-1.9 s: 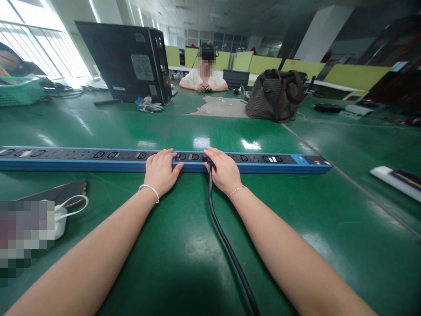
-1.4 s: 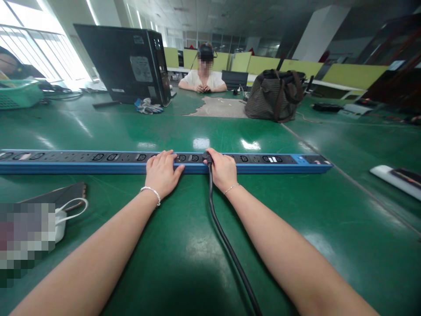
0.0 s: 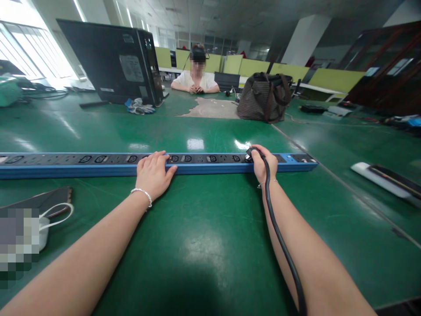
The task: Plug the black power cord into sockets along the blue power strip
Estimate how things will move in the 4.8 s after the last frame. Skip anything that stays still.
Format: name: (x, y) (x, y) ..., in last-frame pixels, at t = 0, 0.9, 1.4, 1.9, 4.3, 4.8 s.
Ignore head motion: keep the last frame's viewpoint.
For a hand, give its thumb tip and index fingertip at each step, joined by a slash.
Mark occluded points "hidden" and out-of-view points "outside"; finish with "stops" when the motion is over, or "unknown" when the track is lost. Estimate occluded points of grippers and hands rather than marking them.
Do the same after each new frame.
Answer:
black power cord with plug: (274, 224) (273, 223) (266, 226) (266, 226) hidden hidden
right hand: (254, 150)/(251, 147) (252, 155)/(248, 150) (248, 157)/(245, 151) (247, 158)/(245, 151) unknown

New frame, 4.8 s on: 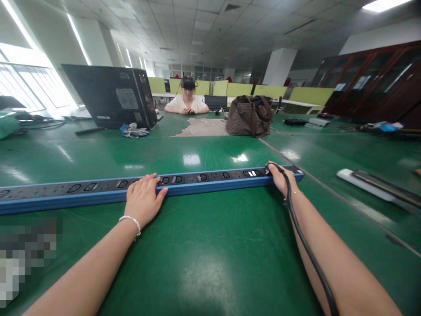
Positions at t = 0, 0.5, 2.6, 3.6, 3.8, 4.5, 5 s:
black power cord with plug: hidden hidden hidden (309, 233) (308, 234) (331, 236) (310, 233)

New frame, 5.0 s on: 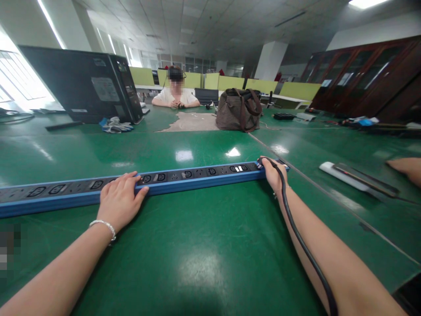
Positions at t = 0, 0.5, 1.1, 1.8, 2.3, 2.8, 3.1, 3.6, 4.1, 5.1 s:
black power cord with plug: (293, 225) (284, 225) (280, 229) (280, 231) (273, 231) (265, 230) (260, 230) (247, 232) (246, 236) (228, 236)
right hand: (265, 159)/(259, 159) (254, 163)/(252, 160) stops

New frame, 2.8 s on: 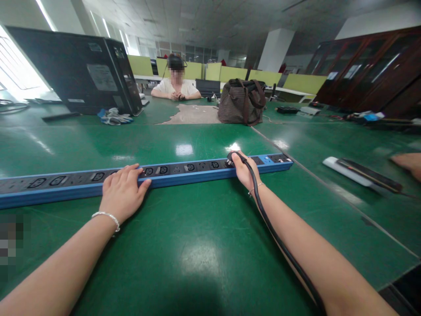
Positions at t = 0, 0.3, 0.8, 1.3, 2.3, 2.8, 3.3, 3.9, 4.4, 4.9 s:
black power cord with plug: (268, 223) (263, 223) (250, 224) (248, 228) (232, 229) (205, 230) (192, 233) (200, 234) (194, 235) (193, 239)
right hand: (234, 154)/(229, 154) (228, 156)/(225, 155) (225, 161)/(226, 156) (225, 162)/(226, 156) (201, 159)/(197, 157) (178, 160)/(179, 158) (170, 161)/(176, 159) (176, 159)/(178, 165) (172, 161)/(179, 157) (172, 166)/(179, 159)

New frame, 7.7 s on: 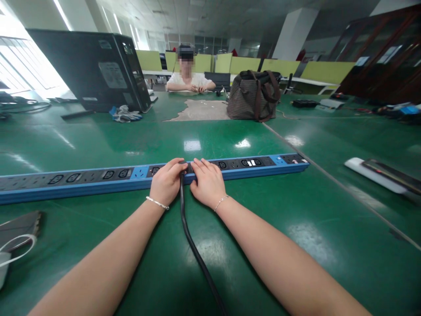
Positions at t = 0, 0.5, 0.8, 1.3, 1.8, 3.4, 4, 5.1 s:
black power cord with plug: (187, 232) (88, 232) (105, 238) (114, 239) (118, 243) hidden (63, 255) (66, 261)
left hand: (181, 169)/(187, 167) (125, 162)/(117, 152) (131, 171)/(128, 164) (134, 171)/(134, 165) (138, 175)/(140, 170) unknown

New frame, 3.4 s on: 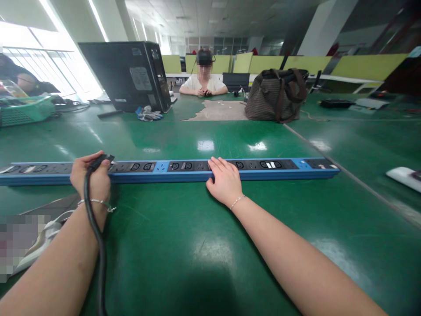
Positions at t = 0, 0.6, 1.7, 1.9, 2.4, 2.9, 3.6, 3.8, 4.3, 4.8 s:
black power cord with plug: hidden (97, 231) (99, 237) (101, 238) (105, 241) (105, 238) (169, 236) (179, 234) (184, 234) (185, 232)

